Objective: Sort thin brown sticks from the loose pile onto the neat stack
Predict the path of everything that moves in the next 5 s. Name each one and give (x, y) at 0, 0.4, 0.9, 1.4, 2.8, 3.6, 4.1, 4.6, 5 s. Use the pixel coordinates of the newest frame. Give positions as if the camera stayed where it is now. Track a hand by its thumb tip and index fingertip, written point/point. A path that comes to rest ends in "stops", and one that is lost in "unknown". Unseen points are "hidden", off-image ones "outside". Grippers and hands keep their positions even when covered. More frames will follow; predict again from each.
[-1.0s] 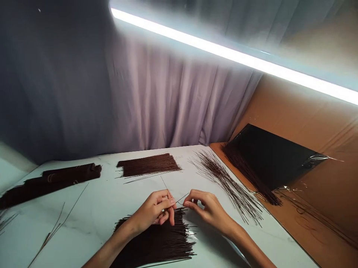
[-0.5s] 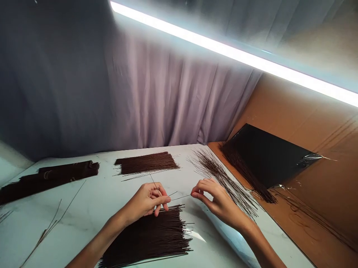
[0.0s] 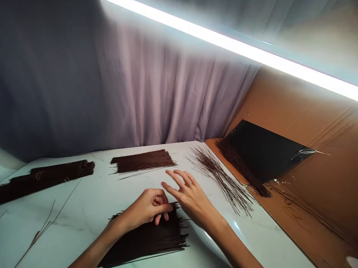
thin brown stick: (166, 203) (168, 193) (160, 176) (137, 173) hidden hidden hidden hidden hidden
thin brown stick: (171, 203) (172, 199) (159, 193) (223, 173) hidden hidden hidden hidden hidden
thin brown stick: hidden hidden hidden hidden (149, 180) (148, 185) (147, 188) (141, 193) (140, 188)
thin brown stick: hidden hidden hidden hidden hidden hidden (164, 180) (181, 176) (165, 183)
left hand: (175, 205)/(167, 210) (172, 196)/(165, 199) (165, 177)/(163, 185) (144, 179)/(145, 178) (143, 178)/(144, 184) (156, 186)/(157, 190) (153, 186)/(151, 192) (157, 187)/(159, 193) (155, 173)/(157, 181)
right hand: (175, 192)/(165, 187) (186, 183)/(179, 178) (158, 208)/(155, 214) (224, 175)/(224, 178) (170, 219)/(175, 224) (174, 207)/(179, 212) (169, 180)/(172, 181) (186, 181)/(186, 187) (177, 190)/(178, 198)

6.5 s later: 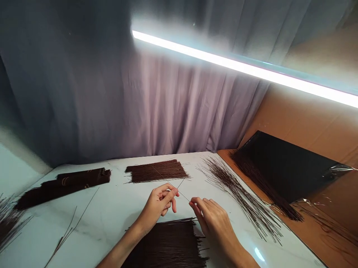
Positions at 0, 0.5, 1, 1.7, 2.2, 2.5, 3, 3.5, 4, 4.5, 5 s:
thin brown stick: (172, 196) (172, 195) (174, 194) (180, 202) (186, 208) (186, 209) (182, 206) (181, 207) (175, 208) (179, 207) (180, 203)
thin brown stick: (180, 193) (181, 195) (181, 196) (184, 201) (189, 205) (184, 205) (183, 203) (181, 207) (180, 209) (183, 211) (188, 212)
left hand: (178, 187)/(178, 196) (179, 188)/(179, 197) (178, 188)/(177, 196) (187, 200)/(186, 216) (192, 207)/(189, 220) (189, 202)/(185, 216) (187, 200)/(183, 212) (189, 203)/(183, 210) (184, 208)/(177, 211) (186, 208)/(181, 214) (182, 206)/(180, 213)
right hand: (193, 204)/(192, 206) (192, 205)/(191, 209) (193, 205)/(191, 210) (196, 212)/(196, 221) (202, 202)/(203, 213) (194, 213)/(196, 226) (196, 213)/(198, 227) (196, 214)/(197, 221) (203, 198)/(201, 199) (196, 199)/(189, 201) (207, 197)/(205, 196)

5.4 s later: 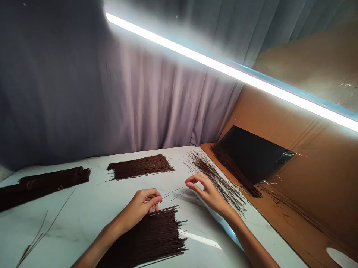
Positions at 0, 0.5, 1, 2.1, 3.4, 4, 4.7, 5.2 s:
thin brown stick: (163, 195) (157, 188) (141, 177) (137, 174) hidden hidden hidden hidden
thin brown stick: (170, 199) (161, 190) (179, 180) (213, 201) stops
thin brown stick: hidden hidden hidden hidden hidden (180, 180) (149, 194) (149, 193)
left hand: (163, 198)/(160, 207) (161, 182)/(159, 188) (147, 177)/(149, 180) (139, 170)/(143, 173) (153, 219)/(155, 235) (139, 194)/(146, 205) (142, 185)/(135, 203) (144, 186)/(145, 197)
right hand: (187, 182)/(186, 185) (160, 203)/(159, 209) (178, 189)/(179, 194) (159, 230)/(159, 229) (164, 215)/(166, 198) (184, 188)/(181, 194) (163, 214)/(163, 224) (163, 212)/(163, 221)

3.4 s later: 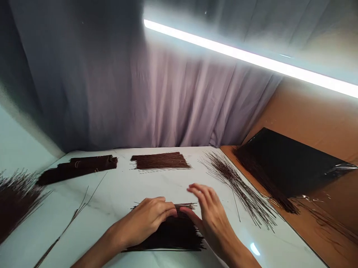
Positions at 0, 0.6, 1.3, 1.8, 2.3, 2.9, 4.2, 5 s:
thin brown stick: hidden (160, 183) (160, 180) (162, 181) (162, 182) (164, 183) (176, 199) (174, 204)
thin brown stick: hidden (202, 177) (169, 186) (169, 186) (169, 188) (169, 187) (173, 192) (174, 196)
left hand: (175, 209)/(176, 223) (163, 183)/(169, 195) (165, 176)/(158, 191) (166, 177)/(166, 188) (167, 177)/(166, 187) (168, 178)/(169, 190) (179, 190)/(175, 206) (182, 200)/(178, 217)
right hand: (186, 207)/(188, 191) (206, 185)/(202, 191) (183, 207)/(183, 216) (183, 205)/(182, 213) (182, 205)/(183, 214) (183, 206)/(182, 215) (187, 216)/(185, 225) (188, 198)/(189, 207)

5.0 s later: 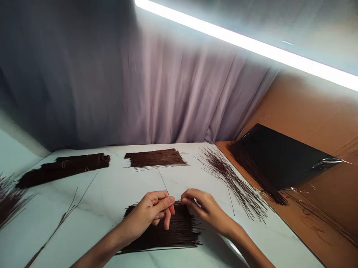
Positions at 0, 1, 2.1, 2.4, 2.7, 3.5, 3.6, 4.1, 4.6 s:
thin brown stick: (169, 203) (164, 193) (169, 200) (170, 197) (170, 196) (164, 182) (163, 181) (157, 177) (144, 166)
thin brown stick: (169, 195) (166, 192) (174, 198) (175, 197) (174, 195) (169, 186) (168, 183) (166, 192) (198, 182)
left hand: (177, 199)/(174, 216) (172, 192)/(166, 201) (178, 200)/(170, 210) (176, 198)/(169, 207) (175, 196)/(169, 206) (168, 186)/(165, 192) (166, 183)/(164, 189) (160, 177)/(163, 184) (146, 168)/(148, 169)
right hand: (184, 196)/(184, 205) (195, 196)/(189, 199) (189, 189)/(182, 191) (193, 181)/(188, 172) (198, 178)/(196, 172) (180, 194)/(176, 199) (161, 213)/(161, 215) (168, 208)/(173, 219) (196, 193)/(200, 201)

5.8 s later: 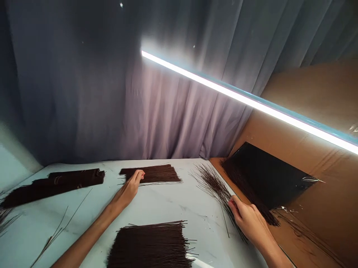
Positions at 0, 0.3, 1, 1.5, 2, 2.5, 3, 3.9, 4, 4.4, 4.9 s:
thin brown stick: hidden (229, 199) (196, 203) (195, 205) (179, 215) (176, 215) (175, 217) (174, 217) (174, 217) (174, 218) (178, 225)
thin brown stick: hidden hidden hidden (160, 226) (167, 213) (167, 213) (167, 213) (169, 215) (168, 214) (171, 217) (170, 219)
right hand: (229, 201)/(232, 209) (228, 200)/(231, 200) (198, 206)/(197, 211) (197, 206)/(200, 215) (183, 220)/(178, 226) (182, 221)/(176, 219) (180, 222)/(176, 226) (180, 223)/(174, 227) (180, 223)/(175, 225) (180, 220)/(178, 232) (187, 231)/(185, 241)

